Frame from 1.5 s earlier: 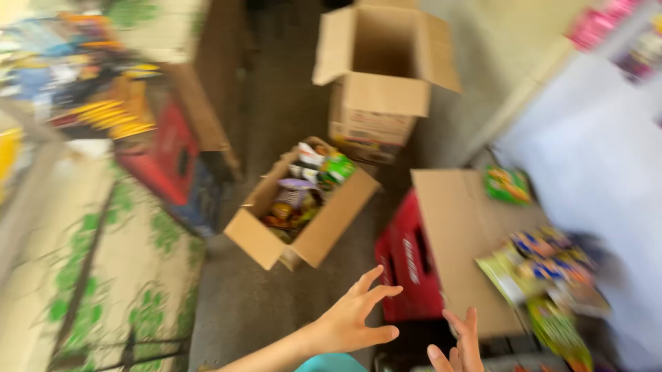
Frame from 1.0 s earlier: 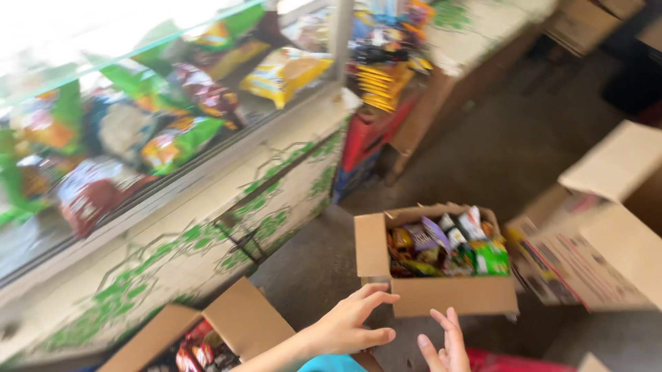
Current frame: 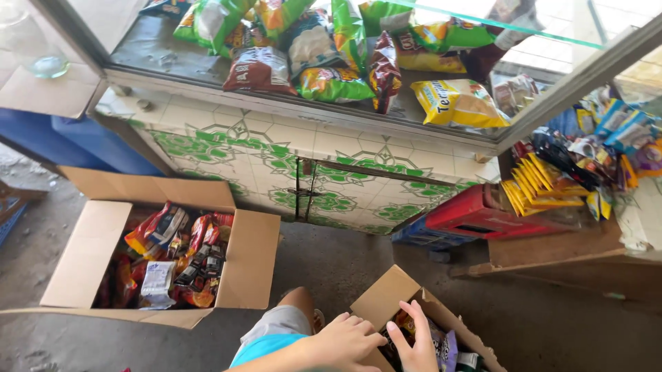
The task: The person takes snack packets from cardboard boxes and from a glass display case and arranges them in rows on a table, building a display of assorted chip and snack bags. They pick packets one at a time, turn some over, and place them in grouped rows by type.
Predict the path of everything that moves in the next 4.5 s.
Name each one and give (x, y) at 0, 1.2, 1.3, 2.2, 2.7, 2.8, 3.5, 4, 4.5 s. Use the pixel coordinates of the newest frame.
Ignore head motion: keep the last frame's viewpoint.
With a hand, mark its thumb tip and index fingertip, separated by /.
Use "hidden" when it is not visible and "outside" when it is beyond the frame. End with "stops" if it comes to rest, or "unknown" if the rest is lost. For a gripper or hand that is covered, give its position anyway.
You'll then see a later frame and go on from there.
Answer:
brown Chicharron ni Mang Juan bag: (259, 70) (253, 62) (248, 57) (310, 85) (218, 119) (208, 118) (202, 134) (199, 136) (210, 96)
dark navy Jack 'n Jill snack bag: hidden (236, 1) (236, 1) (236, 1) (236, 1) (236, 1) (232, 31) (233, 15) (224, 32)
left hand: outside/(381, 342) (238, 95)/(258, 70) (235, 89)/(246, 66) (311, 128)/(286, 73) (226, 135)/(213, 127) (210, 135)/(200, 127) (206, 147)/(203, 140) (195, 148)/(194, 148) (221, 132)/(208, 110)
right hand: (391, 325)/(401, 304) (291, 182)/(298, 171) (283, 161)/(287, 149) (322, 126)/(330, 105) (257, 99)/(237, 70) (232, 52)/(224, 29) (230, 18)/(252, 11) (232, 16)/(270, 12) (247, 61)/(259, 50)

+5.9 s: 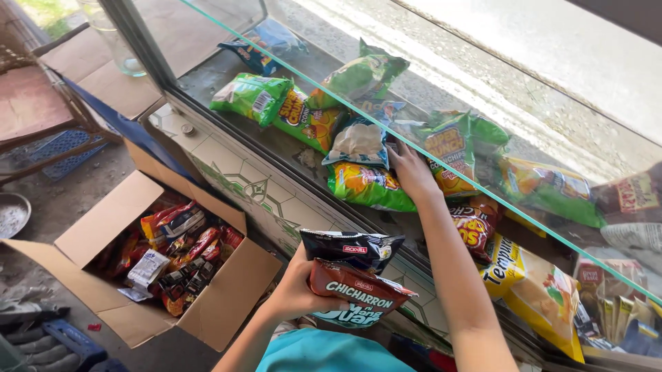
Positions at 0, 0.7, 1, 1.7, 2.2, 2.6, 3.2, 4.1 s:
brown Chicharron ni Mang Juan bag: (357, 298) (368, 288) (370, 286) outside outside outside outside outside
dark navy Jack 'n Jill snack bag: (352, 250) (366, 238) (365, 242) (345, 364) outside outside outside outside
red Piattos bag: hidden (392, 159) (403, 178) (314, 316) outside outside outside outside
left hand: (347, 310)/(350, 269) (359, 299)/(360, 260) (358, 302)/(358, 262) outside/(330, 371) outside outside outside outside
right hand: (401, 163)/(386, 143) (396, 175)/(393, 152) (423, 154)/(432, 131) (374, 354)/(341, 274) (223, 352)/(212, 337) outside outside outside

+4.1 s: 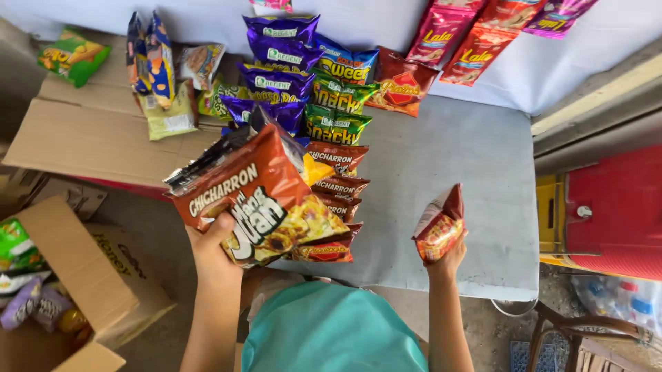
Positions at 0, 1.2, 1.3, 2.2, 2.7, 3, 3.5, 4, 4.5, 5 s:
brown Chicharron ni Mang Juan bag: (259, 207) (253, 217) (253, 208) (283, 190) (291, 179) (314, 177) (350, 186) (327, 220) (313, 227) (304, 229)
dark navy Jack 'n Jill snack bag: (212, 157) (206, 164) (210, 154) (248, 131) (254, 125) (288, 121) (331, 135) (199, 118) (237, 145) (382, 207)
red Piattos bag: (440, 225) (394, 93) stops
red Piattos bag: (326, 247) (326, 247) (326, 247) (422, 171) (389, 125) (384, 123) stops
left hand: (228, 216)/(216, 186) (228, 237)/(201, 210) (229, 224)/(200, 197) (259, 195)/(245, 165) (273, 183)/(253, 161) (296, 183)/(283, 164) (338, 193)/(325, 163) (176, 188)/(216, 147) (212, 198)/(244, 173) (325, 246)/(334, 230)
right hand: (467, 228)/(450, 216) (416, 147)/(419, 143) (384, 201)/(397, 186) (477, 151)/(459, 154) (432, 109)/(423, 117) (423, 105)/(423, 113) (358, 213)/(365, 170) (331, 235)/(334, 215) (317, 242)/(330, 227) (378, 230)/(397, 190)

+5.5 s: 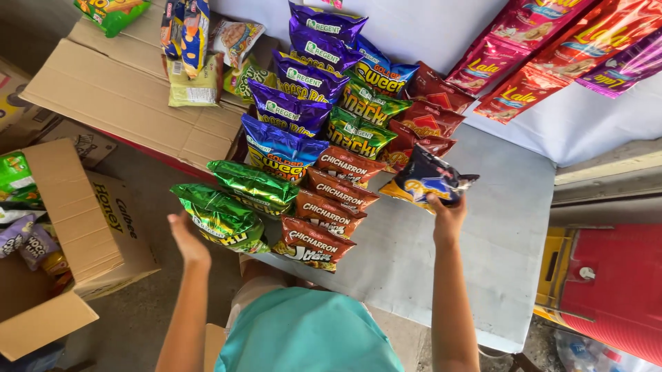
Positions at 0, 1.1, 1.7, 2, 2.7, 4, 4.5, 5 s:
blue Vcut chips bag: (194, 36) (194, 36) (194, 36) outside outside (397, 242) (461, 241) (418, 207)
blue Vcut chips bag: (172, 29) (172, 29) (172, 29) (165, 11) (83, 5) (358, 289) (346, 246) (326, 248)
left hand: (170, 216)/(184, 205) (165, 211)/(193, 192) (97, 165)/(135, 157) (70, 152)/(109, 148) (38, 96)/(3, 72) (335, 299)/(352, 228) (340, 256)/(335, 225) (319, 260)/(307, 222)
right hand: (430, 194)/(442, 182) (451, 189)/(480, 186) (152, 14)/outside (141, 21)/(162, 15) outside (413, 273)/(431, 232) (491, 244)/(491, 240) (428, 203)/(435, 198)

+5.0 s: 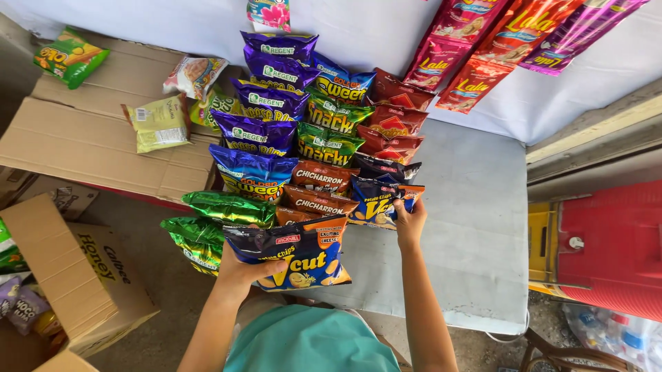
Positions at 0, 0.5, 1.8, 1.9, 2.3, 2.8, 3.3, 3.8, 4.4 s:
blue Vcut chips bag: (292, 254) (310, 253) (394, 232) (394, 232) (381, 225) stops
left hand: (286, 266)/(270, 231) (302, 264)/(287, 236) (154, 263)/(149, 243) (162, 259)/(160, 241) (186, 251)/(181, 238) (184, 252)/(178, 239) (188, 248)/(181, 234) (189, 248)/(184, 232) (147, 177)/(134, 165)
right hand: (395, 197)/(402, 192) (413, 201)/(431, 195) (391, 243)/(398, 232) (388, 242)/(395, 232) (376, 235)/(385, 225) (389, 231)/(421, 217) (390, 223)/(418, 209) (342, 211)/(368, 188) (211, 176)/(222, 148)

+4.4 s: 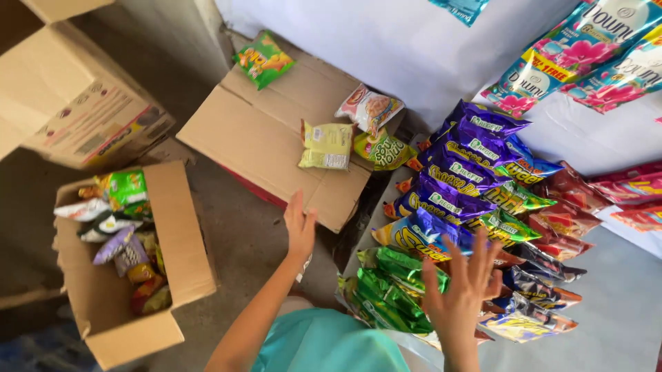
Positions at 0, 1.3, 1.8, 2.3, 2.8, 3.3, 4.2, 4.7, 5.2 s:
yellow Oishi Cracklings bag: (327, 146) (303, 224) (229, 255) (217, 270) (223, 304) (250, 289) (288, 215) (264, 204) (264, 200)
lime green snack bag: (384, 150) (384, 150) (384, 150) (384, 150) (384, 150) (384, 150) (384, 150) (362, 160) (329, 181)
left hand: (310, 209)/(297, 192) (280, 195)/(293, 203) (232, 205)/(253, 218) (226, 236)/(246, 218) (237, 262)/(285, 247) (292, 224)/(303, 259) (288, 226)/(291, 210) (265, 213)/(267, 203) (264, 205)/(266, 198)
right hand: (427, 264)/(448, 240) (276, 245)/(333, 193) (235, 276)/(239, 255) (211, 303)/(210, 284) (231, 290)/(225, 264) (244, 301)/(264, 276) (340, 113)/(373, 92) (361, 161)/(380, 141) (319, 181)/(349, 158)

